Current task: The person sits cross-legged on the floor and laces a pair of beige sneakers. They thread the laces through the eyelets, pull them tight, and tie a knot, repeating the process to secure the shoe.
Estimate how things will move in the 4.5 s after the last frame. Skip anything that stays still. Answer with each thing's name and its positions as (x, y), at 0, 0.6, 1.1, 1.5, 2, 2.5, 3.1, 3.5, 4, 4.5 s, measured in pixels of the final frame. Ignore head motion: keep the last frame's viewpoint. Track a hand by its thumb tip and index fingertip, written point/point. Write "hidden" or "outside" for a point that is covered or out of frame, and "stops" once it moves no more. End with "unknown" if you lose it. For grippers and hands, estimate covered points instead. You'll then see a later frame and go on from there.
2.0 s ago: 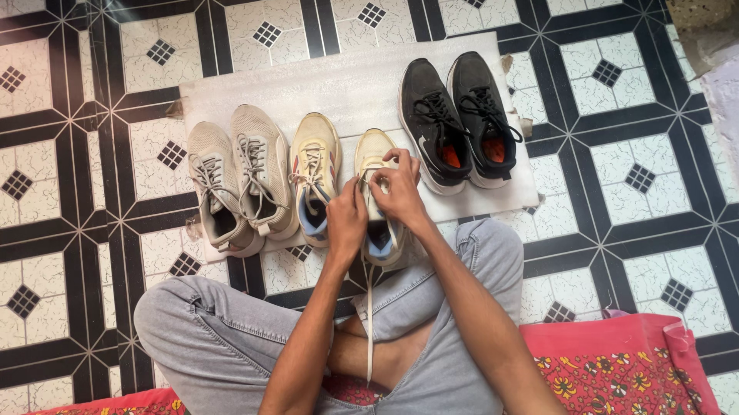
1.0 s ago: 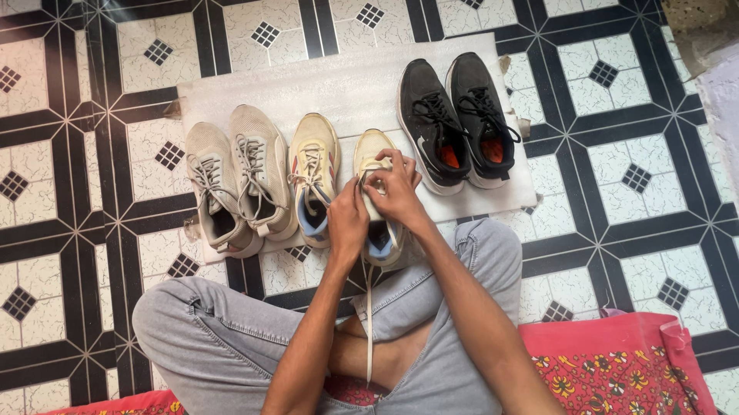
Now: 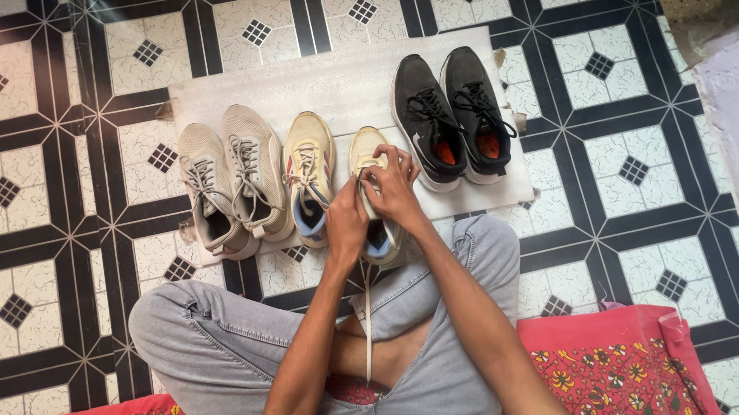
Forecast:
cream sneaker with blue lining: (376, 197) (373, 198) (373, 200) (376, 199) (374, 197) (374, 195) (373, 200) (362, 211) (351, 207) (358, 213)
cream shoelace: (364, 182) (362, 181) (360, 182) (362, 179) (361, 177) (360, 176) (358, 179) (340, 203) (328, 196) (340, 175)
left hand: (356, 188)/(355, 175) (358, 177)/(355, 177) (345, 184)/(340, 180) (358, 173)/(352, 176) (353, 161)/(346, 173) (357, 167)/(350, 172) (332, 184)/(334, 194) (250, 258)/(263, 270) (155, 251)/(167, 263) (262, 208)/(271, 217)
right hand: (364, 186)/(366, 183) (369, 184)/(371, 183) (367, 186)/(372, 187) (368, 181)/(374, 183) (366, 179)/(373, 182) (367, 175)/(374, 175) (361, 264)/(375, 257) (355, 271)/(371, 264) (357, 279)/(373, 270) (374, 201)/(368, 189)

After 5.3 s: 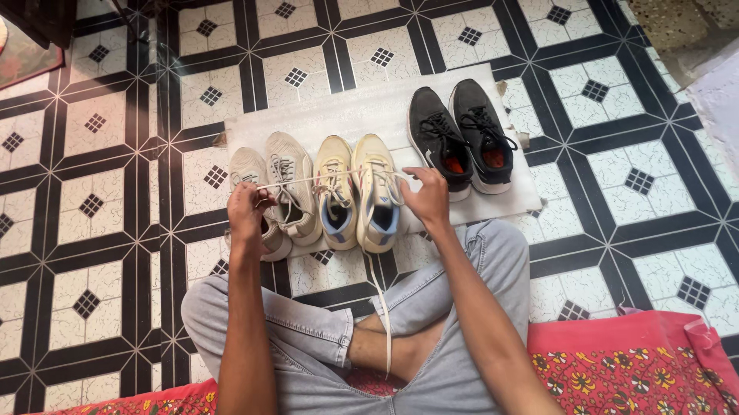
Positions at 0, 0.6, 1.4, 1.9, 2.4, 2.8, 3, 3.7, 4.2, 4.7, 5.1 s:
cream sneaker with blue lining: (378, 194) (374, 182) (389, 184) (390, 189) (393, 193) (395, 197) (396, 199) (394, 199) (392, 196) (394, 200) (390, 203)
cream shoelace: (365, 173) (358, 171) (362, 182) (380, 185) (382, 178) (385, 183) (383, 183) (391, 180) (385, 179) (384, 183) (384, 188)
left hand: (255, 188)/(260, 194) (235, 197)/(242, 204) (128, 325)/(142, 344) (295, 273)/(285, 268) (375, 179)/(371, 172) (379, 182)/(374, 182) (376, 184)/(372, 183) (381, 176)/(373, 197) (381, 177)/(371, 181) (378, 181)/(373, 183) (374, 177)/(373, 192)
right hand: (400, 181)/(402, 170) (374, 233)/(384, 228) (387, 227)/(395, 220) (396, 204)/(402, 198) (393, 172)/(391, 166) (387, 181)/(389, 176) (389, 181)/(391, 178) (408, 171)/(414, 171) (396, 178)/(402, 167) (388, 189)/(385, 182) (393, 189)/(390, 176)

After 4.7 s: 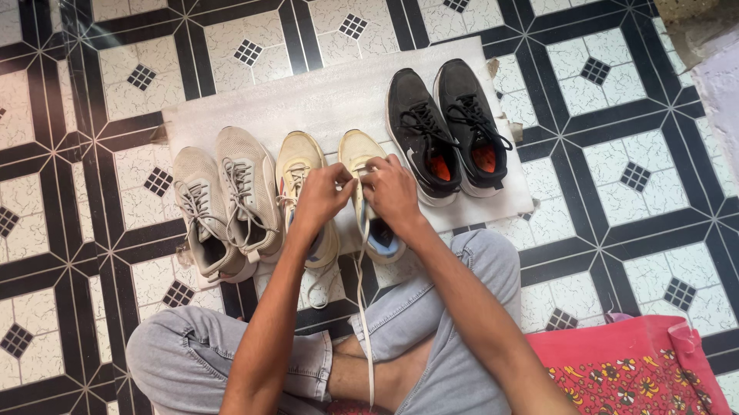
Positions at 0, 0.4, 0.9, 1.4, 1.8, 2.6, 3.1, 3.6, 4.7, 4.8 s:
cream sneaker with blue lining: (372, 196) (367, 197) (360, 188) (369, 198) (369, 195) (361, 193) (361, 193) (361, 193) (355, 211) (354, 222)
cream shoelace: (360, 181) (360, 181) (356, 176) (362, 183) (361, 180) (349, 193) (341, 210) (341, 207) (353, 218) (353, 230)
left hand: (353, 180)/(347, 181) (348, 170)/(347, 184) (344, 174)/(351, 189) (355, 180)/(351, 190) (350, 182)/(356, 192) (309, 228)/(317, 243) (239, 276)/(249, 295) (283, 256)/(262, 253) (345, 224)/(329, 229) (352, 231)/(338, 232)
right hand: (364, 189)/(361, 180) (370, 190)/(366, 174) (384, 191)/(387, 175) (373, 202)/(378, 169) (377, 215)/(370, 189) (368, 252)/(372, 248) (345, 253)/(349, 250) (402, 206)/(390, 217) (518, 190)/(506, 211) (543, 208)/(527, 228)

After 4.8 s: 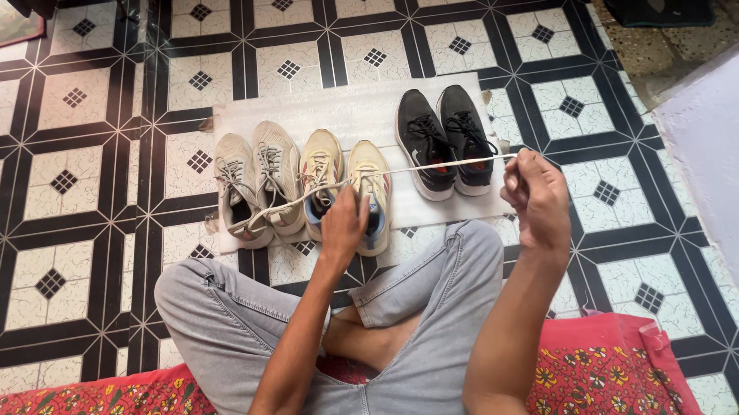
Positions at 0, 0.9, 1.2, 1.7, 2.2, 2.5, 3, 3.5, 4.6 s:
left hand: (368, 197)/(356, 200) (339, 170)/(343, 179) (378, 205)/(383, 205) (366, 206)/(370, 203) (362, 184)/(362, 187) (373, 175)/(375, 174) (374, 183)/(370, 183) stops
right hand: (515, 155)/(505, 173) (458, 193)/(443, 202) (386, 207)/(389, 205) (377, 202)/(377, 199) (374, 193)/(389, 177) (384, 188)/(389, 180) (389, 184)/(388, 175) (387, 188)/(388, 174) (385, 190)/(386, 179)

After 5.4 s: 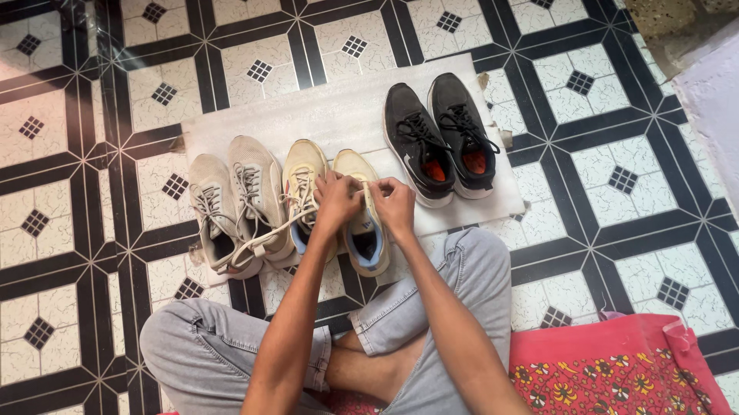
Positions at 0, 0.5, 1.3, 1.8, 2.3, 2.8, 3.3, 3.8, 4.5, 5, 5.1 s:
left hand: (360, 199)/(355, 186) (348, 222)/(338, 200) (341, 218)/(339, 217) (337, 221)/(337, 218) (340, 222)/(337, 217) (340, 220)/(340, 211) (355, 242)/(356, 208) (351, 219)/(352, 212) (350, 215)/(348, 207) (347, 212)/(344, 199) (347, 215)/(343, 197)
right hand: (369, 184)/(374, 185) (396, 176)/(394, 182) (381, 176)/(385, 184) (659, 187)/(649, 192) (720, 218)/(707, 218) (697, 206)/(678, 202) (472, 182)/(470, 186) (384, 180)/(381, 177) (379, 183)/(379, 190) (382, 181)/(383, 188) (378, 183)/(376, 194)

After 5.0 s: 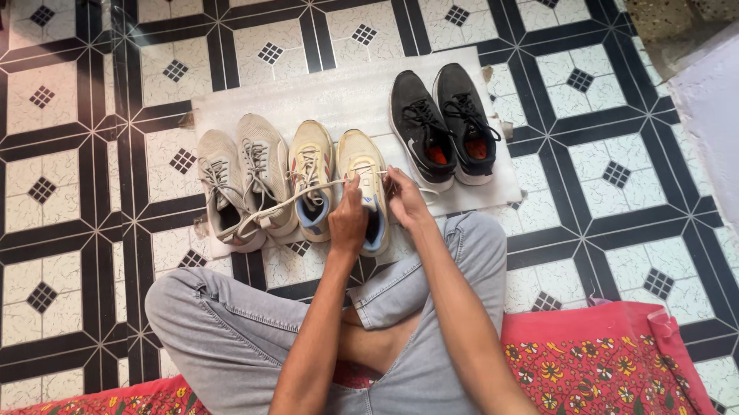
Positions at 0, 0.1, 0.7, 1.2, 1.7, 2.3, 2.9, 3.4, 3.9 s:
left hand: (357, 194)/(355, 181) (357, 196)/(354, 179) (360, 208)/(354, 200) (355, 210)/(349, 193) (347, 212)/(342, 196) (347, 186)/(344, 184) (347, 183)/(345, 179) stops
right hand: (391, 168)/(392, 174) (388, 169)/(386, 179) (373, 212)/(377, 192) (370, 210)/(376, 188) (413, 186)/(407, 156) (382, 176)/(379, 165) (358, 177)/(359, 169) (356, 178)/(361, 171) (359, 182)/(360, 175)

